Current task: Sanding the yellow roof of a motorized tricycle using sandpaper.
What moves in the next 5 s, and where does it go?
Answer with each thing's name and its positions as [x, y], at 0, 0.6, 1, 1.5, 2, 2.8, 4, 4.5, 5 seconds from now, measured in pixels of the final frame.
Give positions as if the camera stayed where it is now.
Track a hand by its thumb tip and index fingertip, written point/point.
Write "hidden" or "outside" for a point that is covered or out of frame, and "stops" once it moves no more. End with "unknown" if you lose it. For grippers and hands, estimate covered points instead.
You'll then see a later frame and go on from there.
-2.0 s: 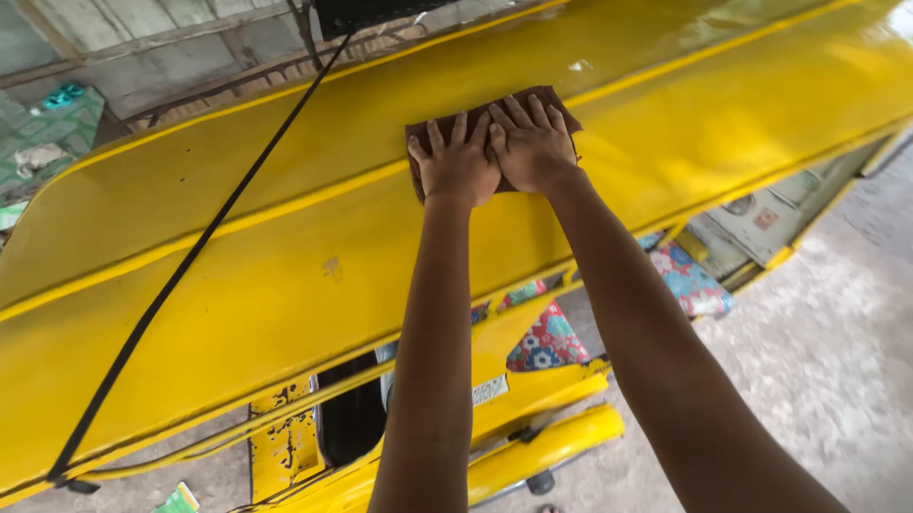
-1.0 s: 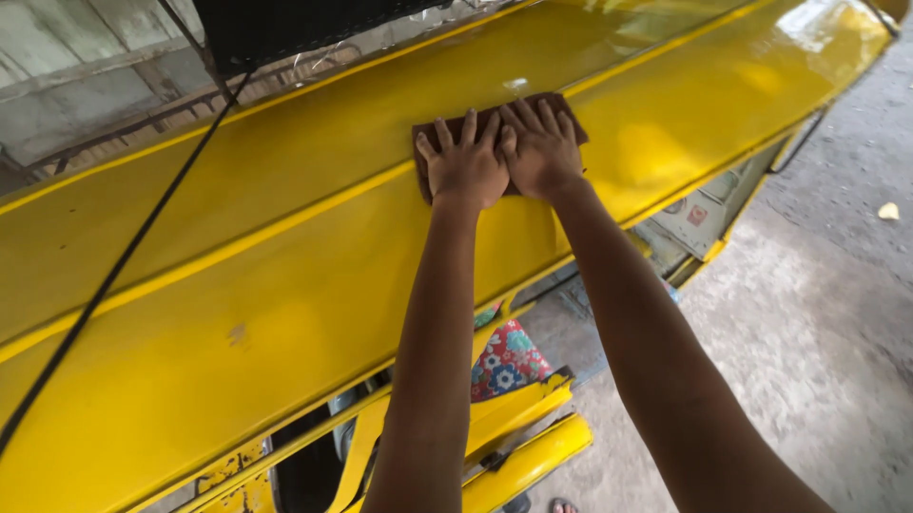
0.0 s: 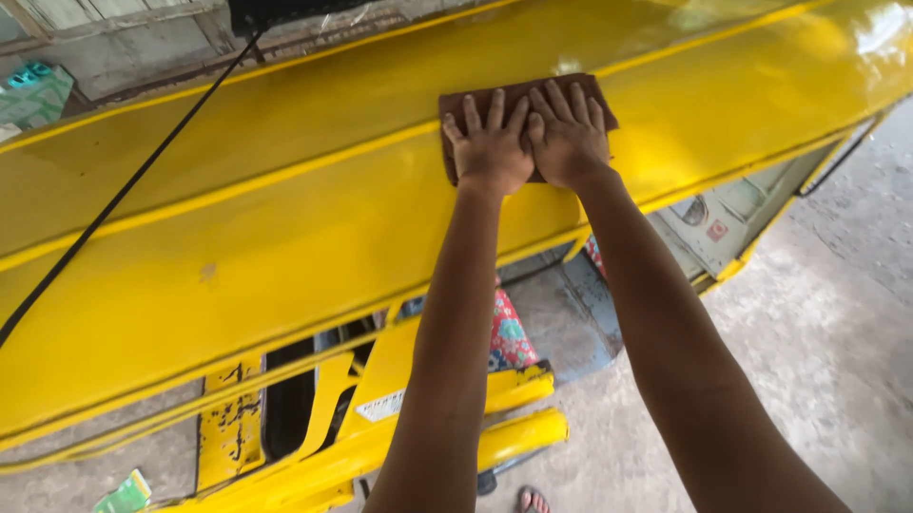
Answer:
brown sandpaper sheet: [526, 130] [583, 172] [640, 80] [629, 70] [662, 142] [734, 52] [809, 77] [830, 46] outside
left hand: [529, 136]/[524, 99] [584, 185]/[590, 137] [646, 80]/[636, 48] [635, 65]/[622, 39] [671, 145]/[671, 107] [751, 46]/[734, 21] [822, 79]/[814, 42] [843, 53]/[837, 13] outside
right hand: [534, 119]/[535, 88] [594, 166]/[604, 126] [653, 62]/[651, 39] [640, 51]/[636, 32] [676, 138]/[686, 101] [746, 41]/[746, 16] [821, 68]/[828, 34] [845, 35]/[844, 7] outside

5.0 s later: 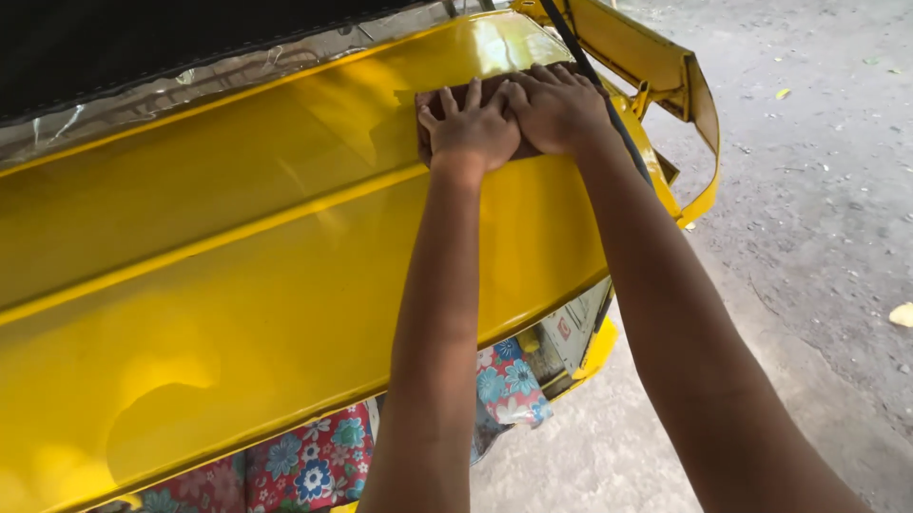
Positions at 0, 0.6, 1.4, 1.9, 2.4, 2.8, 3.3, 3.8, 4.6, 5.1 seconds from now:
brown sandpaper sheet: [511, 114] [487, 185] [416, 273] [403, 161] [409, 197] [408, 305] [402, 269] [398, 175] [399, 300] [402, 309]
left hand: [511, 109]/[505, 82] [485, 202]/[484, 153] [419, 300]/[404, 231] [398, 164]/[385, 126] [410, 213]/[394, 165] [416, 332]/[395, 266] [404, 291]/[387, 230] [391, 183]/[383, 143] [403, 319]/[384, 260] [404, 327]/[385, 267]
right hand: [514, 96]/[510, 79] [490, 177]/[497, 135] [427, 263]/[423, 211] [399, 140]/[397, 112] [405, 187]/[404, 145] [411, 306]/[406, 247] [401, 262]/[403, 208] [389, 157]/[392, 128] [395, 298]/[393, 239] [401, 304]/[397, 244]

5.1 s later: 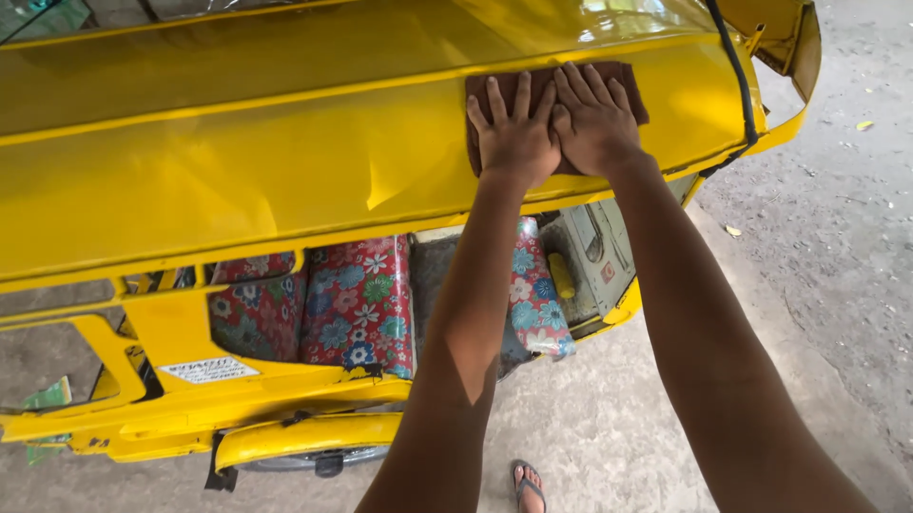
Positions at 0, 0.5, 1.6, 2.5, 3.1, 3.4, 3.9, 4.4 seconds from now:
brown sandpaper sheet: [553, 120] [558, 47] [558, 131] [557, 33] [555, 117] [554, 124] [556, 46] [559, 34]
left hand: [555, 129]/[551, 84] [555, 43]/[552, 13] [555, 134]/[541, 89] [552, 23]/[538, 2] [551, 123]/[544, 80] [551, 129]/[543, 84] [554, 37]/[541, 11] [551, 28]/[542, 2]
right hand: [559, 110]/[561, 72] [564, 28]/[563, 6] [563, 125]/[567, 83] [556, 22]/outside [558, 109]/[558, 70] [558, 115]/[558, 76] [558, 30]/[554, 11] [558, 28]/[553, 8]

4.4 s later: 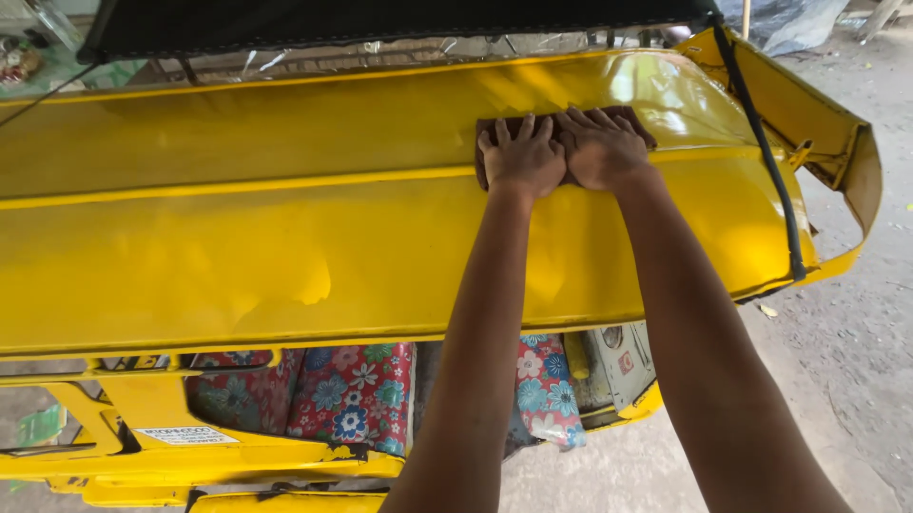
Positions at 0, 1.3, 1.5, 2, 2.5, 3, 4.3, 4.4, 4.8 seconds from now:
brown sandpaper sheet: [562, 148] [555, 175] [560, 146] [560, 155] [546, 261] [555, 235] [458, 273] [421, 310] [387, 293]
left hand: [553, 144]/[546, 114] [546, 172]/[542, 136] [553, 139]/[546, 114] [552, 151]/[547, 122] [543, 268]/[541, 221] [550, 238]/[546, 194] [448, 281]/[445, 236] [409, 318]/[407, 275] [377, 293]/[368, 247]
right hand: [561, 143]/[559, 119] [558, 162]/[555, 135] [562, 132]/[557, 113] [563, 145]/[560, 119] [549, 259]/[553, 214] [556, 227]/[559, 188] [455, 270]/[459, 221] [419, 306]/[426, 257] [385, 291]/[384, 244]

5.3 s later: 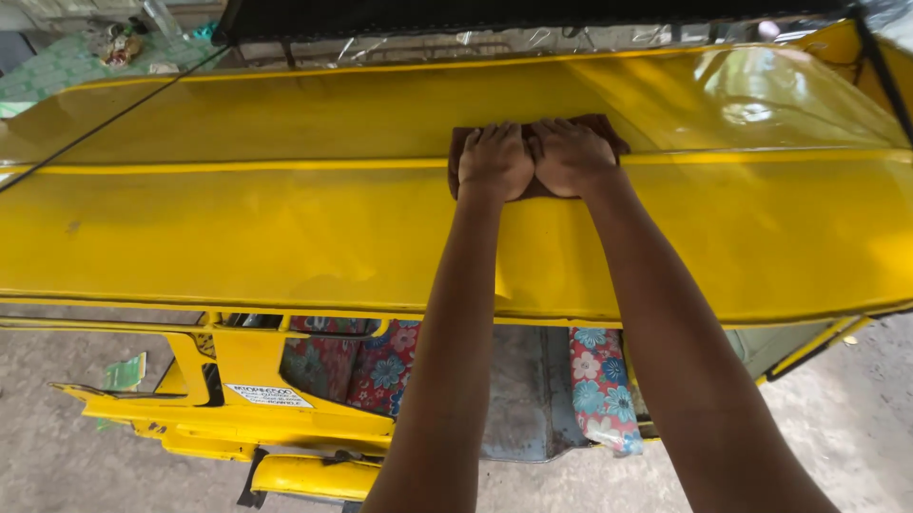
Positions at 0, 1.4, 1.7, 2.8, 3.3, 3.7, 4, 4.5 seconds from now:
brown sandpaper sheet: [535, 158] [500, 208] [501, 146] [465, 298] [486, 191] [484, 150] [473, 175] [450, 284]
left hand: [524, 145]/[513, 124] [491, 196]/[483, 161] [488, 135]/[483, 113] [456, 293]/[453, 244] [476, 180]/[469, 149] [470, 142]/[464, 118] [461, 165]/[453, 137] [441, 284]/[433, 235]
right hand: [532, 141]/[536, 121] [494, 198]/[510, 164] [494, 129]/[506, 110] [458, 299]/[478, 252] [482, 180]/[495, 149] [476, 135]/[488, 114] [466, 165]/[482, 137] [441, 286]/[463, 237]

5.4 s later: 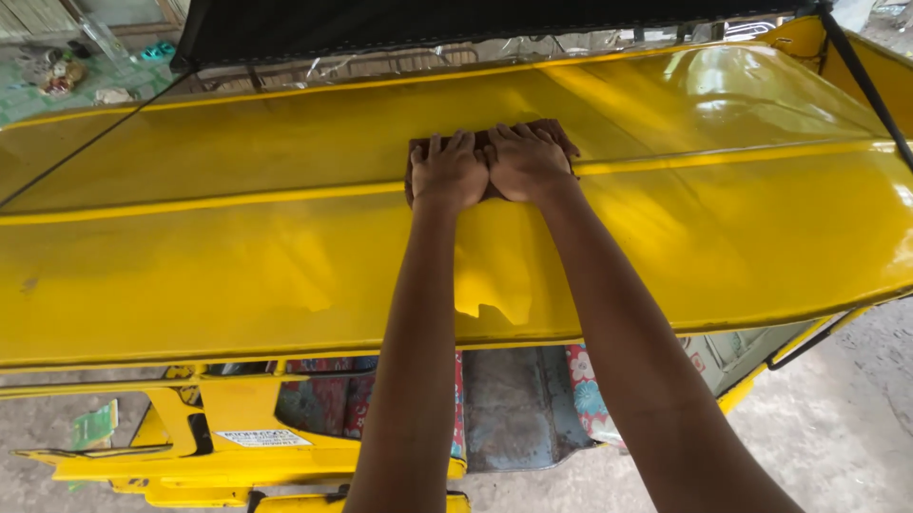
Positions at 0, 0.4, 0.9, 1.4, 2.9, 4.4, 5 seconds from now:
brown sandpaper sheet: [489, 164] [486, 187] [471, 300] [476, 216] [453, 278] [439, 312] [449, 200]
left hand: [481, 156]/[468, 131] [474, 182]/[462, 153] [463, 299]/[450, 251] [465, 207]/[455, 172] [444, 275]/[434, 230] [428, 313]/[416, 265] [437, 191]/[425, 164]
right hand: [488, 148]/[495, 129] [481, 180]/[494, 147] [468, 303]/[486, 251] [472, 207]/[486, 171] [451, 278]/[469, 229] [433, 317]/[452, 264] [441, 190]/[457, 160]

